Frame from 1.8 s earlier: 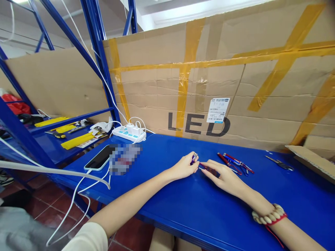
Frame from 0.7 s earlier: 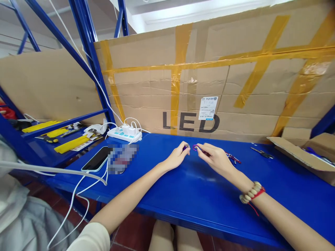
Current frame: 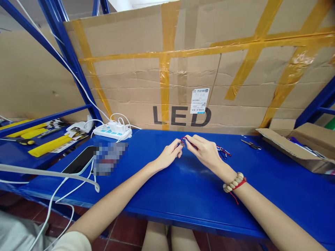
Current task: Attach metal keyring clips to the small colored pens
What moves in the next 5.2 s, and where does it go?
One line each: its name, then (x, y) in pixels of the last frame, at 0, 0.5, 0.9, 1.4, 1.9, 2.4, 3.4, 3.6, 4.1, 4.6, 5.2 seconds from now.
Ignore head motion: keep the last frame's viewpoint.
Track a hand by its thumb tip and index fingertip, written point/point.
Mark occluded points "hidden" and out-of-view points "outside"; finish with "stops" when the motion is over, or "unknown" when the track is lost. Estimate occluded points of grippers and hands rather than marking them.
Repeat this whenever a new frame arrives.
red pen: (192, 144) (191, 144) (187, 142) (187, 146) (201, 143) hidden hidden hidden hidden hidden hidden
blue pen: (223, 151) (223, 151) (223, 151) (223, 151) (210, 149) (203, 148) (201, 147) (191, 150) (186, 154) (186, 150) (184, 151)
red pen: hidden hidden hidden hidden hidden (206, 144) (202, 143) (189, 146) (183, 150) (182, 153) (179, 153)
left hand: (183, 145)/(185, 148) (182, 142)/(183, 149) (179, 141)/(183, 142) (180, 144)/(181, 148) (172, 145)/(174, 142) (172, 146)/(175, 143) (173, 147)/(176, 144) (174, 147)/(176, 145) (179, 149)/(184, 148) (180, 155)/(187, 153) (180, 154)/(182, 153)
right hand: (188, 141)/(184, 138) (187, 143)/(184, 140) (185, 145)/(180, 138) (183, 148)/(178, 143) (201, 142)/(200, 144) (210, 153)/(208, 156) (200, 148)/(199, 145) (191, 152)/(186, 148) (186, 157)/(185, 152) (189, 155)/(189, 154) (186, 156)/(184, 149)

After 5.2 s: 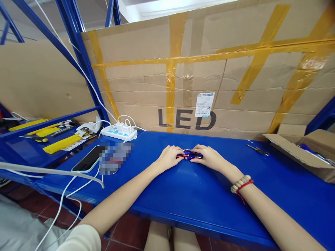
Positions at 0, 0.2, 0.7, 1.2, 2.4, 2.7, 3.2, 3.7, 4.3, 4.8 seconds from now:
purple pen: hidden hidden (192, 156) (191, 158) (189, 156) (189, 156) (190, 154) (188, 149) (188, 152) (189, 153)
blue pen: (188, 153) (188, 154) (185, 152) (182, 153) hidden hidden hidden (160, 145) stops
red pen: (183, 155) (182, 157) (179, 152) (179, 153) (166, 143) (167, 143) (166, 142) (157, 144) stops
left hand: (184, 157)/(186, 156) (184, 156)/(187, 156) (185, 155)/(181, 150) (183, 158)/(180, 152) (160, 146)/(161, 145) (164, 146)/(162, 144) (162, 144)/(162, 142) (185, 149)/(184, 150) (185, 149)/(184, 151) (177, 141)/(181, 145)
right hand: (190, 159)/(189, 152) (189, 159)/(186, 153) (191, 160)/(191, 152) (189, 161)/(187, 154) (190, 158)/(190, 157) (190, 158)/(189, 157) (190, 157)/(188, 155) (190, 151)/(185, 149) (187, 154)/(185, 152) (186, 156)/(185, 153)

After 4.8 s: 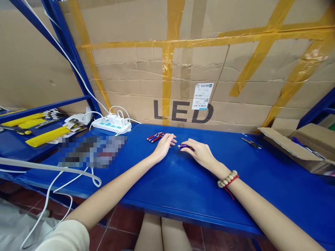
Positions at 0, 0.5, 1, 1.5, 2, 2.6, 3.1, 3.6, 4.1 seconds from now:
purple pen: (185, 146) (185, 145) (205, 140) (213, 140) (217, 141) stops
red pen: (156, 139) (156, 139) (160, 140) (165, 142) (169, 143) (184, 146) (184, 144) (185, 144) (188, 145)
left hand: (173, 133)/(177, 138) (172, 133)/(178, 137) (166, 140)/(165, 137) (157, 140)/(157, 136) (165, 143)/(165, 142) (183, 146)/(183, 146) (182, 144)/(182, 145) (183, 144)/(184, 143) (171, 132)/(178, 134)
right hand: (181, 148)/(180, 146) (182, 148)/(181, 146) (202, 141)/(202, 140) (219, 143)/(216, 140) (192, 145)/(188, 142) (182, 148)/(185, 147) (182, 146)/(183, 147) (183, 145)/(184, 148) (183, 146)/(185, 149)

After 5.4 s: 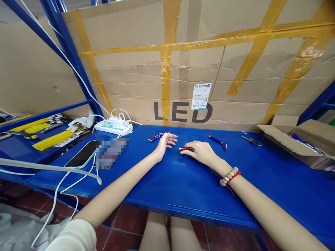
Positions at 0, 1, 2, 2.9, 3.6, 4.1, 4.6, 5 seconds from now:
red pen: (186, 149) (186, 145) (183, 145) (185, 145) (186, 145) (185, 147) (185, 146) (204, 139)
blue pen: (155, 138) (155, 138) (155, 138) (155, 138) (155, 138) (155, 138) (155, 138) (166, 143)
left hand: (169, 132)/(178, 138) (170, 133)/(178, 139) (168, 132)/(177, 135) (167, 132)/(178, 135) (168, 132)/(178, 136) (168, 132)/(178, 136) (171, 137)/(174, 138) (161, 142)/(158, 138)
right hand: (181, 151)/(183, 151) (183, 146)/(181, 146) (182, 148)/(179, 146) (183, 147)/(180, 146) (182, 147)/(182, 147) (182, 148)/(181, 147) (187, 143)/(187, 148) (205, 141)/(205, 139)

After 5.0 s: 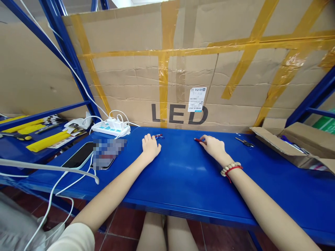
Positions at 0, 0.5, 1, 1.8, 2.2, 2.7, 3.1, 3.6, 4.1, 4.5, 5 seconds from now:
red pen: (199, 140) (207, 141) stops
blue pen: (162, 144) (176, 149) (180, 146) (183, 147) (186, 144) (185, 143) (185, 144) stops
left hand: (159, 143)/(156, 139) (172, 148)/(172, 148) (177, 147)/(178, 147) (178, 145)/(178, 146) (177, 141)/(176, 139) (173, 138)/(174, 141) (169, 133)/(174, 139) (165, 130)/(174, 136) stops
right hand: (201, 142)/(201, 140) (186, 143)/(183, 139) (181, 148)/(178, 146) (178, 148)/(179, 145) (180, 144)/(180, 146) (180, 145)/(179, 144) (180, 145)/(182, 146) (179, 148)/(182, 149) stops

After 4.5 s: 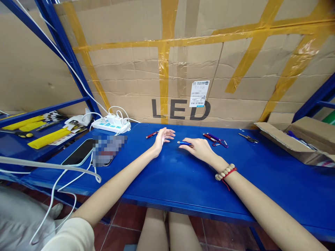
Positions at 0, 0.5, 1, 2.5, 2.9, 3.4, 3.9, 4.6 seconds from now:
blue pen: (184, 143) (185, 143) (188, 140) (206, 137) stops
red pen: (151, 135) (151, 135) (151, 135) (178, 143) (183, 144) stops
left hand: (165, 127)/(176, 133) (165, 127)/(176, 133) (175, 140)/(176, 138) (177, 142)/(180, 143) (177, 138)/(176, 135) (170, 134)/(175, 136) (168, 132)/(175, 136) (168, 132)/(175, 137)
right hand: (180, 146)/(182, 146) (180, 145)/(182, 145) (183, 141)/(185, 140) (178, 146)/(175, 143) (179, 146)/(177, 145) stops

